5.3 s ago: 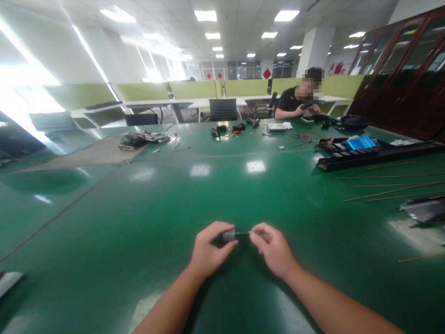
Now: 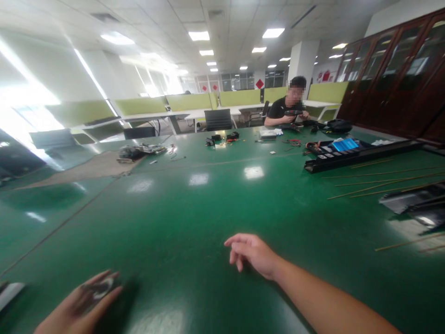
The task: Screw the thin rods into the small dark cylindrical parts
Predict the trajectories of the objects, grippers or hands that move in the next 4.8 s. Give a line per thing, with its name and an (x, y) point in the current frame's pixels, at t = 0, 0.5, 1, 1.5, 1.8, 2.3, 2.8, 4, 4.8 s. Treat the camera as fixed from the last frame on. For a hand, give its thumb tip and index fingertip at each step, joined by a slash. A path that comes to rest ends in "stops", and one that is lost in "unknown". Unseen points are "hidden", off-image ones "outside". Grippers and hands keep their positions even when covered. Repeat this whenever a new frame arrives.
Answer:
dark metal cylinder with thin rod: hidden (220, 219) (220, 231) (228, 238) stops
right hand: (230, 248)/(225, 247) (231, 247)/(228, 243) (242, 241)/(244, 227) (241, 244)/(237, 231) (241, 243)/(237, 234) (239, 245)/(236, 241) (239, 245)/(237, 242) (238, 242)/(236, 240) (240, 242)/(237, 241)

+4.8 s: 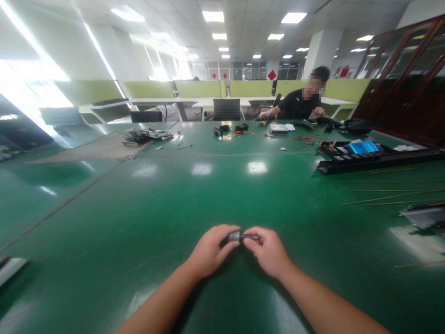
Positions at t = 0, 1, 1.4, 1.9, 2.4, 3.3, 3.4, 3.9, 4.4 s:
dark metal cylinder with thin rod: (236, 237) (235, 235) (235, 235) (234, 235) (233, 234) (232, 233) (231, 233) (230, 231) (228, 231)

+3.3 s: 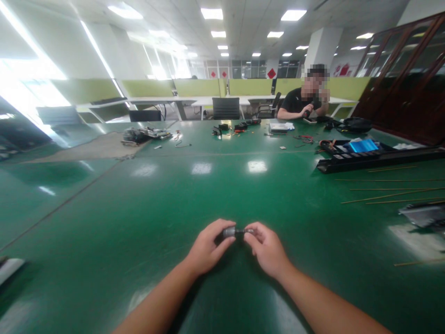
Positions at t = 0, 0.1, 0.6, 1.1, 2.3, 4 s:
dark metal cylinder with thin rod: (231, 232) (230, 232) (229, 230) (227, 230) (223, 226) hidden
left hand: (232, 239)/(235, 227) (232, 239)/(235, 227) (230, 238)/(234, 226) (229, 236)/(232, 225) (226, 229)/(227, 220) (171, 254)/(163, 232)
right hand: (245, 234)/(244, 233) (245, 234)/(244, 233) (246, 233)/(245, 233) (247, 232)/(246, 232) (252, 227)/(250, 230) (251, 228)/(244, 242)

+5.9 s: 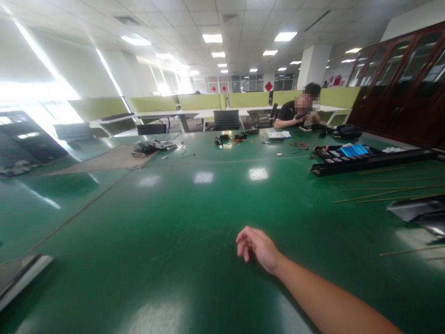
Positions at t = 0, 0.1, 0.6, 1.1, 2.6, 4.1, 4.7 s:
dark metal cylinder with thin rod: hidden hidden (171, 224) (227, 227) (235, 237) stops
right hand: (245, 226)/(238, 242) (244, 226)/(237, 242) (241, 231)/(239, 241) (245, 242)/(244, 223) (244, 241)/(243, 237) stops

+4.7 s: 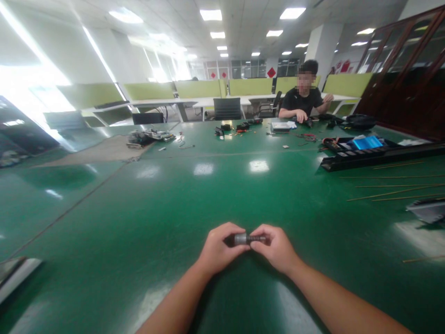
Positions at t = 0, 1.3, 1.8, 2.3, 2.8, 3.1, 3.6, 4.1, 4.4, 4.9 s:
dark metal cylinder with thin rod: (241, 239) (239, 235) (238, 235) (237, 233) (237, 232) (236, 232) stops
left hand: (249, 247)/(246, 235) (246, 242)/(243, 232) (245, 241)/(242, 230) (244, 239)/(242, 229) (243, 239)/(240, 228) (243, 238)/(240, 228) stops
right hand: (252, 244)/(251, 240) (251, 239)/(250, 236) (251, 237)/(251, 236) (252, 236)/(251, 235) (252, 236)/(252, 235) (252, 235)/(252, 235) (253, 234)/(252, 234) (253, 232)/(253, 233) stops

